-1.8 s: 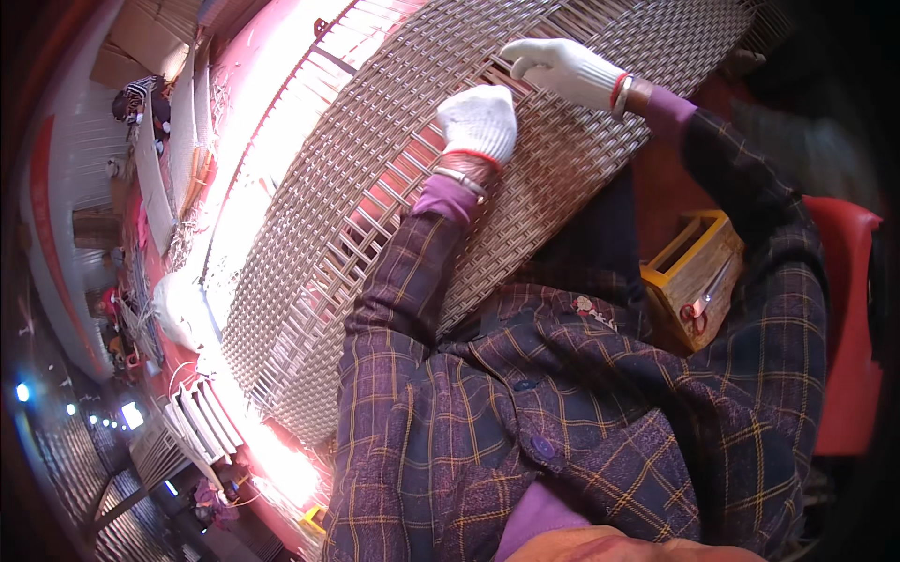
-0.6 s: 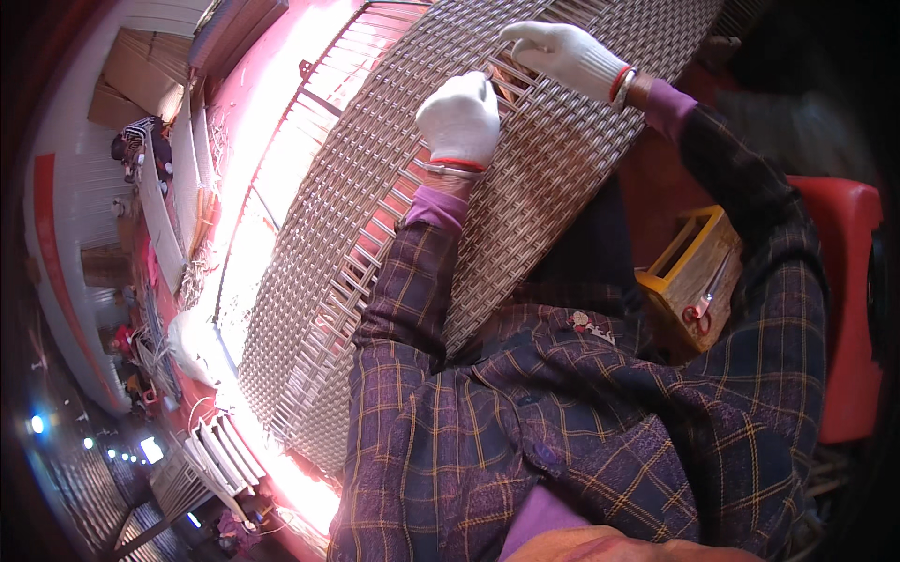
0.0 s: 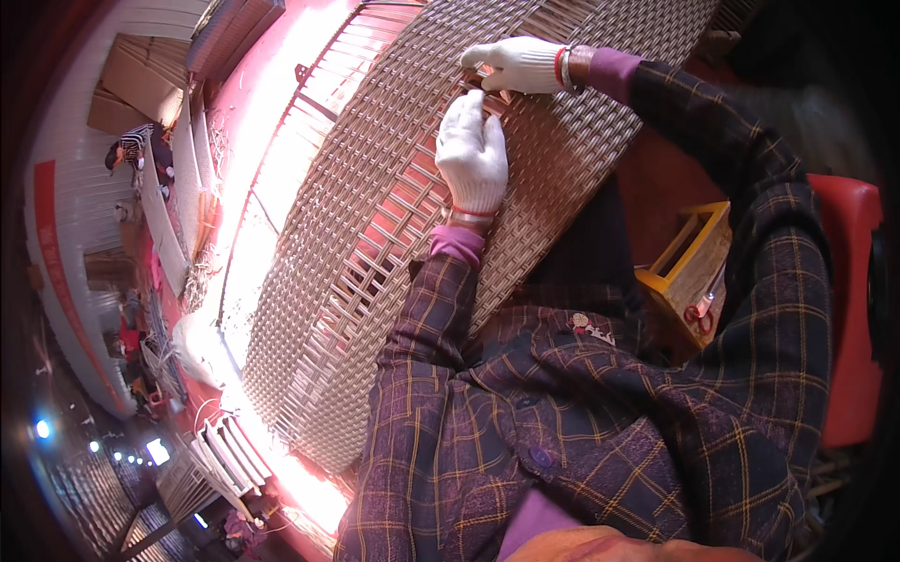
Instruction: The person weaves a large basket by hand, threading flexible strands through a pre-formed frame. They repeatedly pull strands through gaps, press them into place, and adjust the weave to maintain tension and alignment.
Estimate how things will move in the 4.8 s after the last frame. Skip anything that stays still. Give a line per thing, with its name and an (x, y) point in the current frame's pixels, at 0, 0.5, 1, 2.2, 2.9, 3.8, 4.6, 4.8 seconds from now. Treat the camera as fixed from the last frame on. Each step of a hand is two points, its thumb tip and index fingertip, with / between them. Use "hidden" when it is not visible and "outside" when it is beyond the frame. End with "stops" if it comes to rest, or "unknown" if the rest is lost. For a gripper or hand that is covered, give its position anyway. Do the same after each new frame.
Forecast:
large woven wicker panel: (422, 176) (422, 176) (422, 176) (422, 176) (408, 172) (412, 232) (506, 128) (532, 106)
flexible wicker strands: (477, 84) (520, 48) (507, 54) (532, 74) (534, 112) stops
left hand: (493, 114)/(479, 91) (526, 68)/(528, 61) (524, 66)/(516, 69) (497, 206)/(496, 186) (497, 216)/(491, 196) (310, 152)/(305, 137) (359, 99)/(349, 98) (514, 60)/(503, 54)
right hand: (484, 80)/(465, 63) (531, 41)/(527, 35) (519, 60)/(494, 44) (557, 36)/(556, 34) (631, 20)/(644, 3) (692, 67)/(683, 66) (672, 92)/(652, 96) (668, 97)/(647, 102)

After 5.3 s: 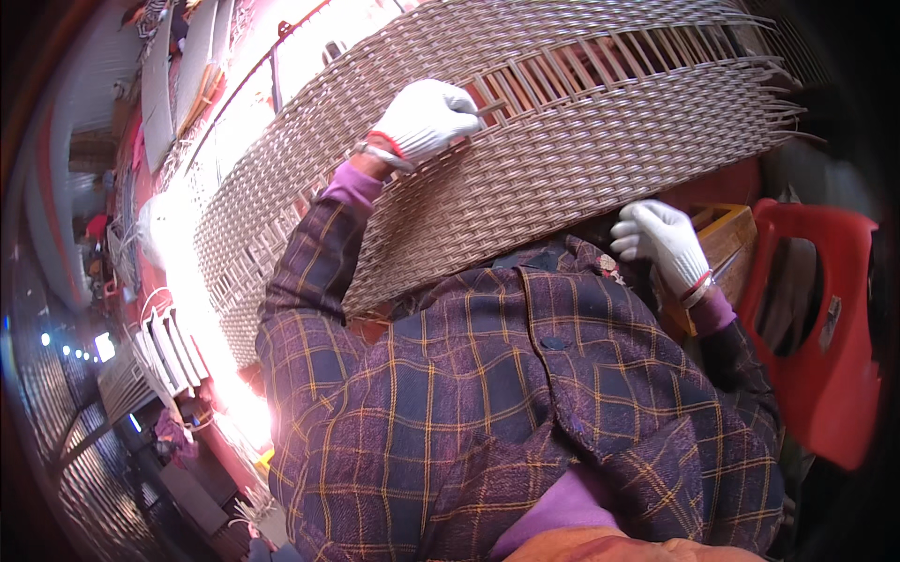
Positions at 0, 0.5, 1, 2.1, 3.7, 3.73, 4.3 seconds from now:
large woven wicker panel: (457, 140) (457, 140) (457, 140) (514, 93) (444, 136) stops
flexible wicker strands: (484, 111) (485, 95) (522, 87) (584, 64) (549, 32) (538, 37) (449, 174)
left hand: (479, 122)/(472, 125) (501, 87)/(497, 88) (589, 38)/(580, 51) (377, 37)/(380, 28) (403, 94)/(423, 106) (383, 107)/(405, 120) (356, 207)/(378, 196)
right hand: (638, 198)/(624, 199) (601, 96)/(609, 62) (514, 81)/(506, 90) (718, 19)/(725, 25) unknown

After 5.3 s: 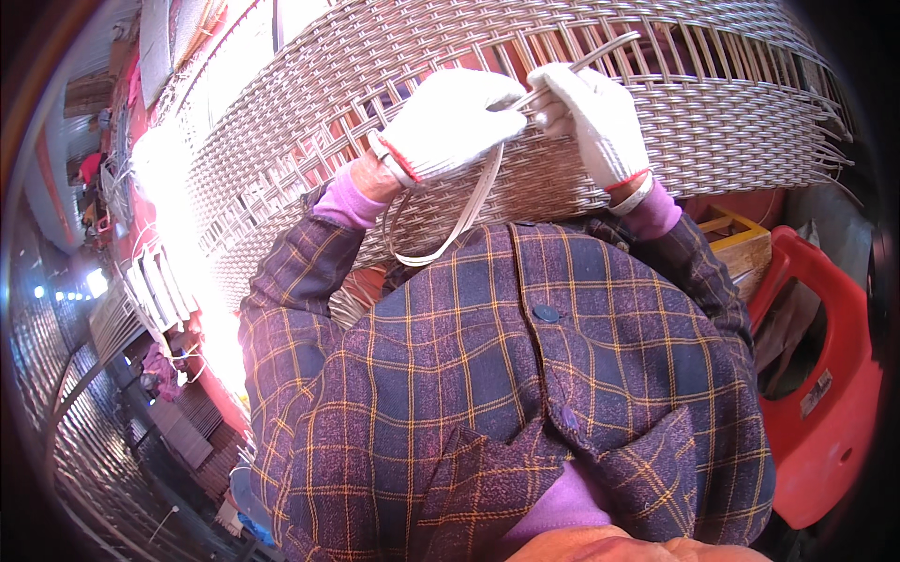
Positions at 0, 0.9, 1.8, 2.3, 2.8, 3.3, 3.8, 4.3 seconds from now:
flexible wicker strands: (485, 183) (487, 174) (497, 176) (507, 175) (501, 176) (489, 170) (492, 165) (589, 41)
left hand: (521, 123)/(516, 103) (474, 89)/(481, 75) (479, 91)/(485, 79) (531, 66)/(532, 55) (555, 64)/(547, 64) (590, 52)/(595, 44) (576, 56)/(568, 52) (587, 43)/(584, 35)
right hand: (554, 75)/(535, 85) (569, 66)/(551, 54) (525, 78)/(516, 67) (566, 48)/(567, 59) (560, 65)/(553, 58) (600, 54)/(598, 62) (613, 53)/(585, 19) (593, 42)/(565, 11)

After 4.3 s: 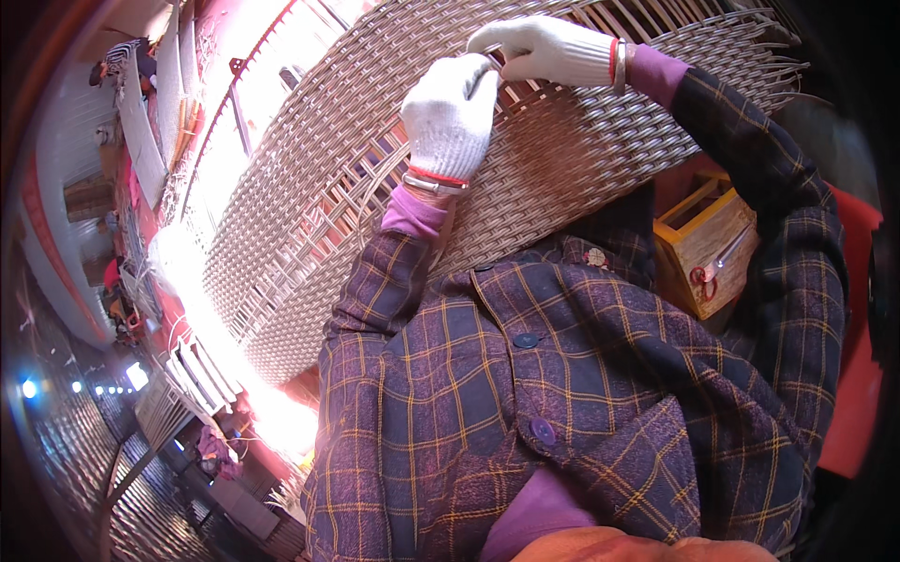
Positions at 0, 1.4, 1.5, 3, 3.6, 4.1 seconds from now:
flexible wicker strands: (495, 67) (569, 41) (569, 39) (560, 19) (606, 23) (593, 3)
left hand: (490, 72)/(486, 64) (570, 49)/(558, 50) (574, 49)/(560, 50) (560, 30)/(553, 17) (591, 42)/(580, 40) (589, 14)/(587, 13)
right hand: (500, 67)/(467, 47) (591, 29)/(565, 5) (589, 34)/(563, 13) (586, 33)/(561, 2) (625, 23)/outside (611, 9)/outside

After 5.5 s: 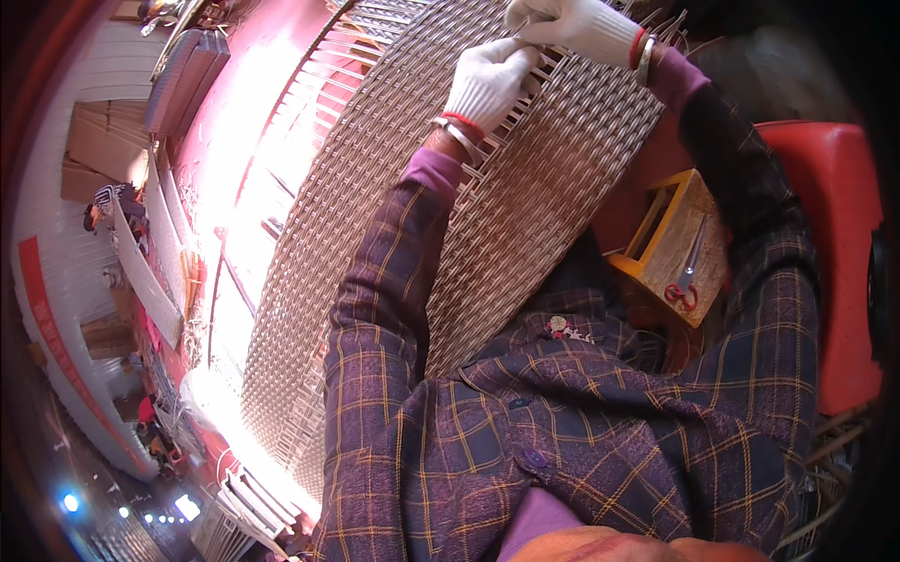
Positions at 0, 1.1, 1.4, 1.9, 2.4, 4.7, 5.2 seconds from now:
flexible wicker strands: (520, 38) outside (546, 30) (547, 31) outside (439, 183) (421, 196)
left hand: (531, 52)/(543, 56) (533, 18)/(537, 14) (542, 32)/(536, 33) (555, 42)/(554, 44) (545, 8)/(547, 3) (390, 277)/(384, 277) (351, 281)/(352, 272)
right hand: (532, 30)/(521, 18) outside (560, 22)/(545, 7) (555, 31)/(535, 11) outside unknown

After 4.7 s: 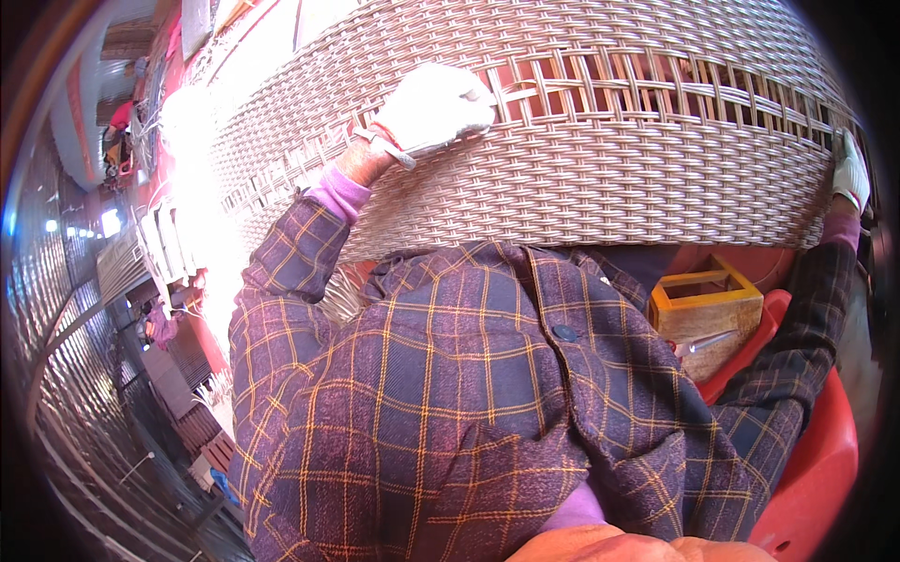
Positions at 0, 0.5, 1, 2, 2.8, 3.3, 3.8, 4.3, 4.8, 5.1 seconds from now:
flexible wicker strands: (619, 84) (601, 79) (604, 82) (609, 89) (598, 78) (558, 81) (568, 84) (549, 85) (541, 91) (538, 95)
left hand: (491, 112)/(480, 105) (454, 82)/(456, 75) (490, 109)/(489, 94) (493, 131)/(498, 110) (564, 192)/(570, 183) (468, 121)/(464, 107) (475, 109)/(472, 99) (485, 110)/(481, 98) (482, 122)/(479, 112) (474, 113)/(468, 97)

